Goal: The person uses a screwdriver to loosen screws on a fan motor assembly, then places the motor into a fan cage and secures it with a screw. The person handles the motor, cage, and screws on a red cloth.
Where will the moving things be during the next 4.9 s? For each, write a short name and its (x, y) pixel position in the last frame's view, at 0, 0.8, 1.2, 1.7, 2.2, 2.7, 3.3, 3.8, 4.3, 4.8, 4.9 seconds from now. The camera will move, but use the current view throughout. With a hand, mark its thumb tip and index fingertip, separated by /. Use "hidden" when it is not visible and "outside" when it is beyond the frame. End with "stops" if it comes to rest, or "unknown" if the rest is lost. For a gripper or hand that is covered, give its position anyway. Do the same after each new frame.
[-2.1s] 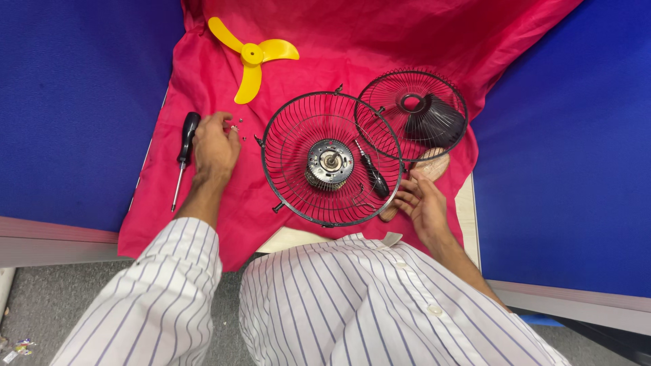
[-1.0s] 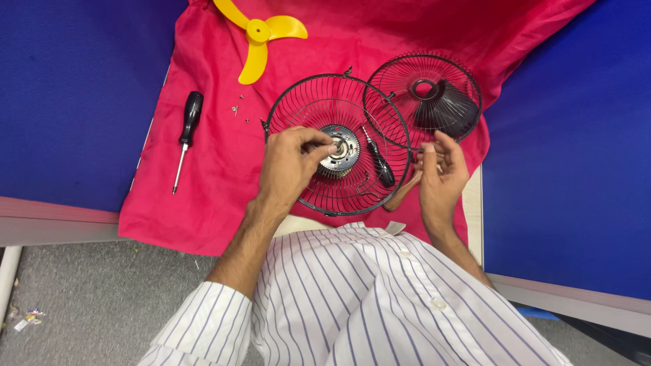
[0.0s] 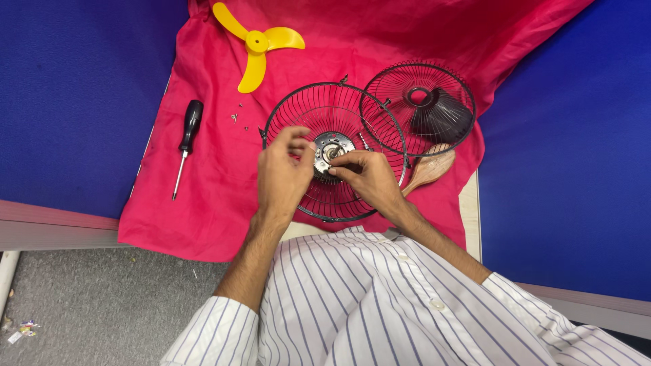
small silver screw: (330, 167) (333, 169) (328, 171) (334, 170) (339, 169) (340, 167) (341, 169) (342, 170) (350, 160) (376, 134) (379, 135)
left hand: (310, 147)/(305, 134) (283, 151)/(299, 154) (277, 140)/(294, 146) (285, 159)/(298, 153) (296, 171)/(302, 158) (306, 185)/(303, 164) (308, 184)/(307, 165) (302, 190)/(305, 169) (300, 184)/(301, 165) (284, 172)/(289, 153) (284, 177)/(288, 155)
right hand: (332, 172)/(331, 162) (337, 174)/(336, 167) (332, 175)/(331, 169) (338, 174)/(339, 169) (343, 172)/(343, 167) (343, 172)/(343, 165) (344, 173)/(345, 168) (345, 175)/(344, 169) (354, 164)/(354, 158) (378, 141)/(381, 132) (382, 141)/(384, 132)

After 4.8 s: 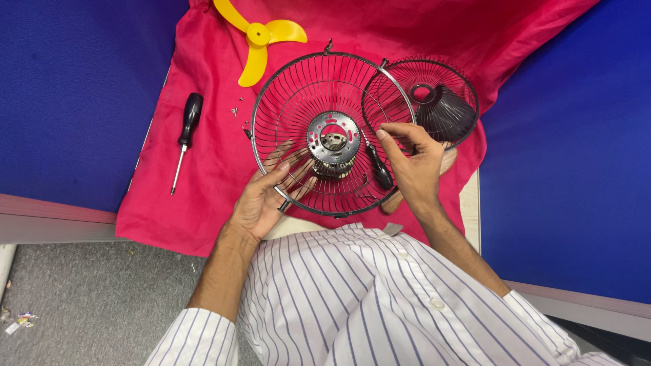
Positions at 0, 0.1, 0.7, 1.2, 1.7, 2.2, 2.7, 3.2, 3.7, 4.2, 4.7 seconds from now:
black wire fan cage with clips and metal mounting plate: (334, 136) (334, 137) (361, 146) (346, 149) (344, 149) (349, 149) (349, 158) (344, 157) (338, 151) stops
small silver screw: (378, 128) (382, 129) (416, 139) (401, 142) (399, 141) (402, 142) (395, 153) (389, 150) stops
left hand: (284, 165)/(289, 146) (284, 171)/(288, 149) (316, 173)/(324, 154) (295, 174)/(303, 156) (292, 169)/(302, 157) (295, 160)/(308, 154) (312, 173)/(317, 167) (305, 172)/(306, 163) (301, 165)/(300, 151) (308, 168)/(306, 153) (307, 170)/(303, 154)
right hand: (381, 135)/(384, 126) (385, 136)/(387, 127) (416, 145)/(420, 139) (401, 149)/(405, 140) (399, 148)/(404, 139) (401, 148)/(406, 140) (396, 157)/(398, 151) (391, 156)/(393, 149) (383, 151)/(385, 145) stops

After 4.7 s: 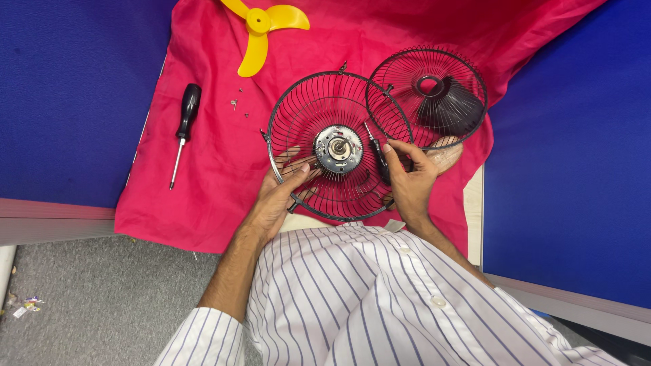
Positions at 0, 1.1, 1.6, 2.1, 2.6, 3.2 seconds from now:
small silver screw: (387, 143) (383, 164) (383, 165) (385, 167) (384, 165) (389, 162)
left hand: (305, 167)/(301, 149) (281, 152)/(292, 142) stops
right hand: (387, 149)/(390, 141) (383, 168)/(386, 160) (384, 170)/(386, 162) (385, 173)/(387, 165) (385, 170)/(387, 163) (389, 168)/(392, 159)

